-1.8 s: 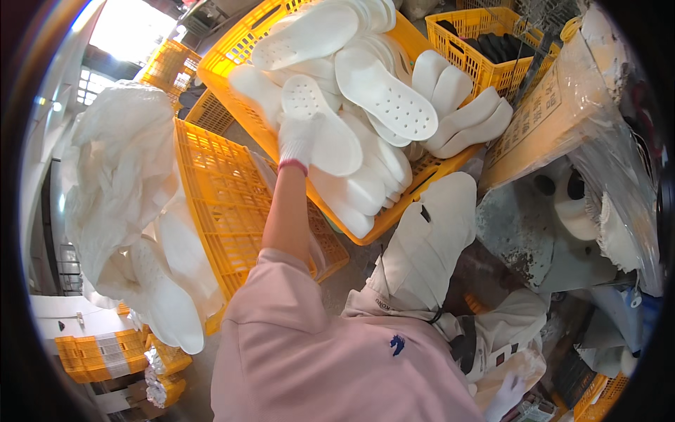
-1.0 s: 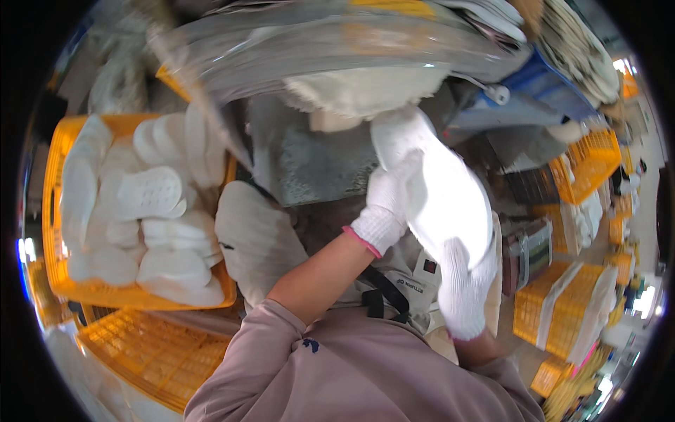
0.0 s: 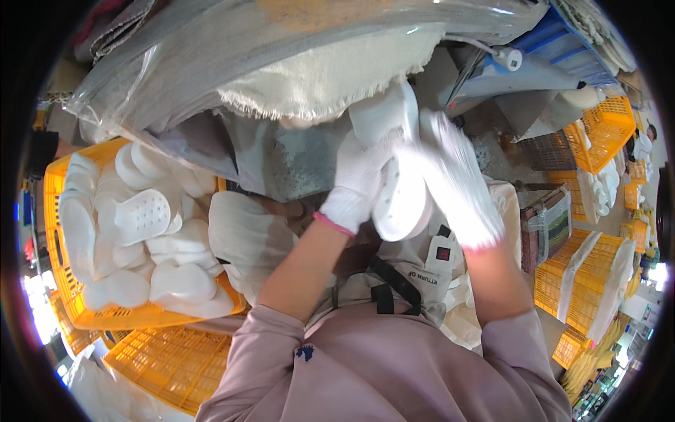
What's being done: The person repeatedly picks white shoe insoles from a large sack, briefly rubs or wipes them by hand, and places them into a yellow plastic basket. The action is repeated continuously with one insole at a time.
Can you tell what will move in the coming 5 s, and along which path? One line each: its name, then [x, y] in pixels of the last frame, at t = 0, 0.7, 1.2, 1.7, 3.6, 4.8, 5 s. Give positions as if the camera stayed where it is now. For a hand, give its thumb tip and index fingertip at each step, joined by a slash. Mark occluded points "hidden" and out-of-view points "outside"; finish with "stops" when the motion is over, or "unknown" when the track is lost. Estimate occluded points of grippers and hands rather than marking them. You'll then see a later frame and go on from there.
white perforated shoe insole: [393, 158] [356, 107] [397, 129] [346, 142] [380, 192] hidden hidden
left hand: [398, 129]/[392, 118] [320, 122]/[304, 120] [382, 121]/[388, 121] [323, 108]/[349, 100] [331, 150]/[356, 145] [81, 197]/[58, 196] [111, 216]/[81, 207]
right hand: [399, 141]/[409, 129] [399, 96]/[410, 96] [416, 175]/[406, 152] [332, 161]/[344, 157] [392, 270]/[401, 229] [390, 266]/[394, 239] [390, 262]/[391, 233]

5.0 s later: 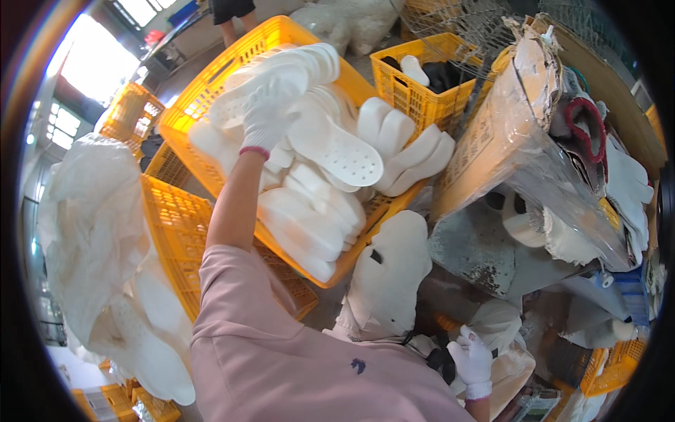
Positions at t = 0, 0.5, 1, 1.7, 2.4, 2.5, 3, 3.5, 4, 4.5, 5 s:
white perforated shoe insole: [334, 146] [339, 152] [354, 171] [443, 320] [533, 318] [539, 316] [511, 251] [548, 278] [502, 268] [507, 281] [508, 247]
white perforated shoe insole: hidden hidden [303, 153] [278, 131] [299, 141] stops
left hand: [298, 115]/[285, 78] [340, 163]/[346, 128] [317, 166]/[306, 150] [246, 118]/[233, 121] [532, 280]/[531, 281] [537, 269]/[537, 272] [488, 242]/[480, 224] [540, 249]/[535, 249] [502, 266]/[494, 257] [507, 239]/[519, 259] [506, 244]/[512, 242]
right hand: [452, 346]/[466, 329] [452, 341]/[463, 328] [406, 312]/[438, 275] [490, 319]/[486, 296] [516, 360]/[527, 352] [525, 347]/[539, 340] [540, 263]/[542, 260] [544, 296]/[560, 286] [549, 247]/[546, 250] [488, 312]/[500, 288] [498, 260]/[507, 258]

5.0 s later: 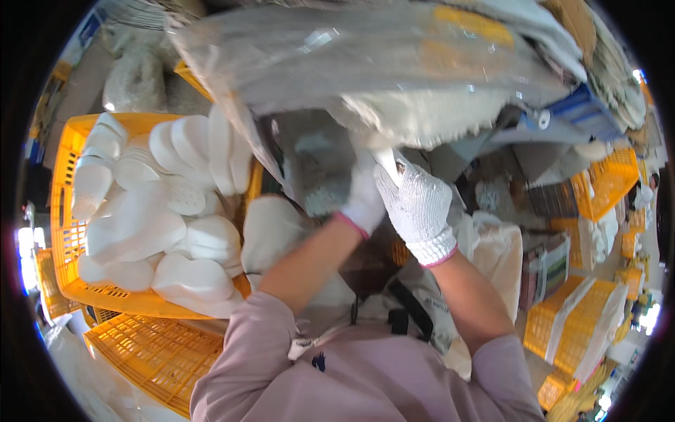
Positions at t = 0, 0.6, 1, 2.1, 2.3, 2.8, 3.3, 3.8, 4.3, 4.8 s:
white perforated shoe insole: [385, 158] [394, 202] [389, 177] [379, 168] [381, 163] [393, 194] [398, 207] hidden hidden hidden
white perforated shoe insole: [129, 219] [129, 219] [129, 219] [129, 219] [129, 219] [129, 219] [129, 219] [116, 222] [446, 237] [451, 214]
left hand: [387, 152]/[393, 145] [357, 135]/[397, 142] [353, 125]/[381, 131] [359, 153]/[361, 152] [369, 142]/[381, 141] [365, 140]/[390, 137] [375, 146]/[394, 142] [142, 208]/[135, 182] [417, 245]/[404, 201] [411, 168]/[429, 164]
right hand: [381, 181]/[392, 171] [374, 224]/[388, 192] [369, 192]/[389, 174] [358, 175]/[377, 166] [366, 166]/[385, 156] [361, 213]/[360, 186] [411, 222]/[413, 214] [490, 283]/[495, 272] [494, 258]/[491, 243] [467, 281]/[478, 263]

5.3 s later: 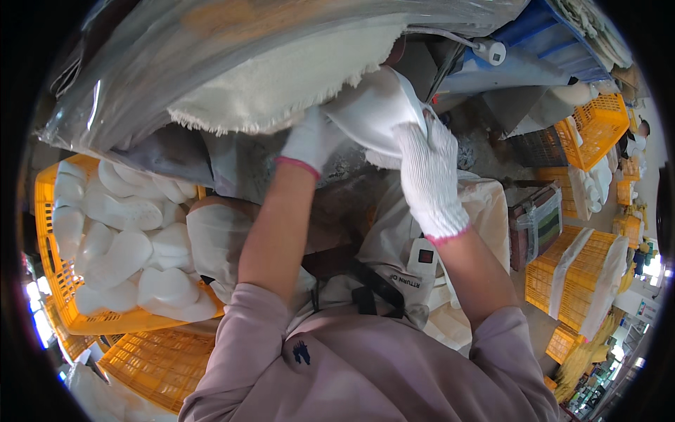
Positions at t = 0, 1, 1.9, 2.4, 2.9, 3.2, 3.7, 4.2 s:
white perforated shoe insole: [374, 114] [406, 112] [333, 157] [299, 146] [317, 194] [298, 186] [286, 145] [297, 149]
left hand: [328, 95]/[341, 92] [364, 84]/[365, 87] [318, 128]/[351, 126] [304, 124]/[324, 121] [289, 113]/[339, 117] [280, 117]/[328, 109] [274, 108]/[303, 104] [282, 131]/[304, 119]
right hand: [390, 141]/[396, 126] [418, 142]/[437, 111] [371, 207]/[353, 186] [304, 172]/[317, 160] [294, 194]/[293, 145] [306, 226]/[311, 184] [280, 183]/[295, 153] [282, 154]/[308, 138]

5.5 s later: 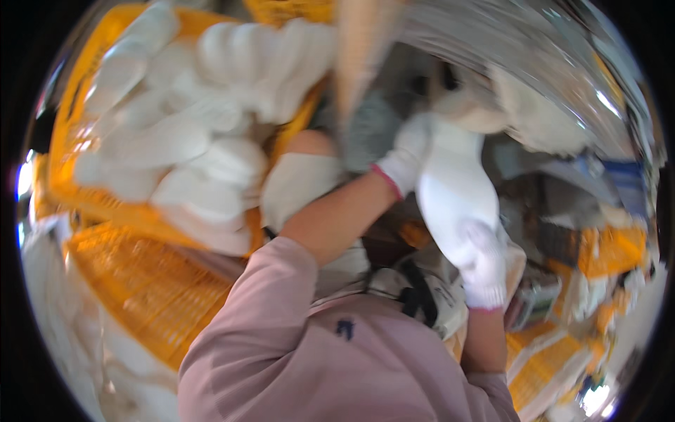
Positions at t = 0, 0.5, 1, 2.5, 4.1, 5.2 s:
white perforated shoe insole: [457, 190] [458, 184] [461, 161] hidden hidden hidden
white perforated shoe insole: [153, 142] [153, 142] [153, 142] [490, 147] [484, 170] [441, 140]
left hand: [429, 108]/[445, 117] [435, 108]/[461, 119] [433, 126]/[451, 127] [473, 121]/[478, 120] [482, 150]/[484, 155] [438, 129]/[440, 131]
right hand: [468, 235]/[463, 209] [470, 207]/[470, 191] [461, 191]/[465, 175] [526, 174]/[524, 158] [485, 222]/[489, 193] [437, 148]/[447, 153]

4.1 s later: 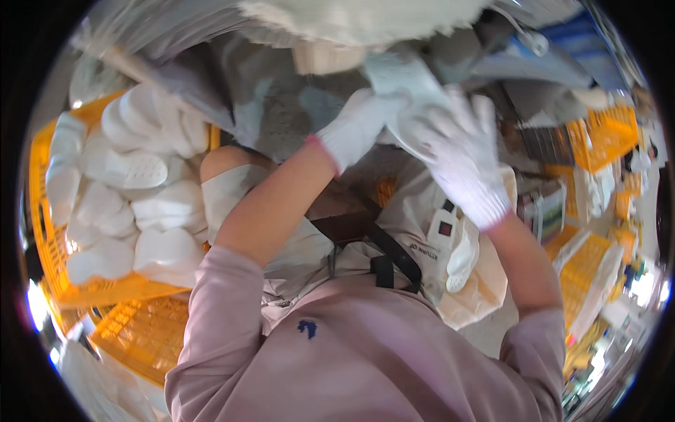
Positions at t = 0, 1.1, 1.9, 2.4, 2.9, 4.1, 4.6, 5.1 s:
white perforated shoe insole: [409, 100] [352, 91] [354, 137] [361, 117] [357, 127] [369, 145] [362, 122] [366, 147]
left hand: [392, 81]/[401, 85] [341, 83]/[346, 83] [323, 58]/[356, 69] [319, 62]/[343, 72] [290, 62]/[304, 67] [309, 76]/[343, 67] [319, 77]/[360, 74] [328, 72]/[352, 72]
right hand: [429, 155]/[416, 123] [332, 105]/[349, 103] [313, 127]/[315, 102] [329, 167]/[336, 132] [338, 142]/[344, 126] [320, 128]/[328, 105] [368, 183]/[370, 157] [433, 188]/[423, 167]

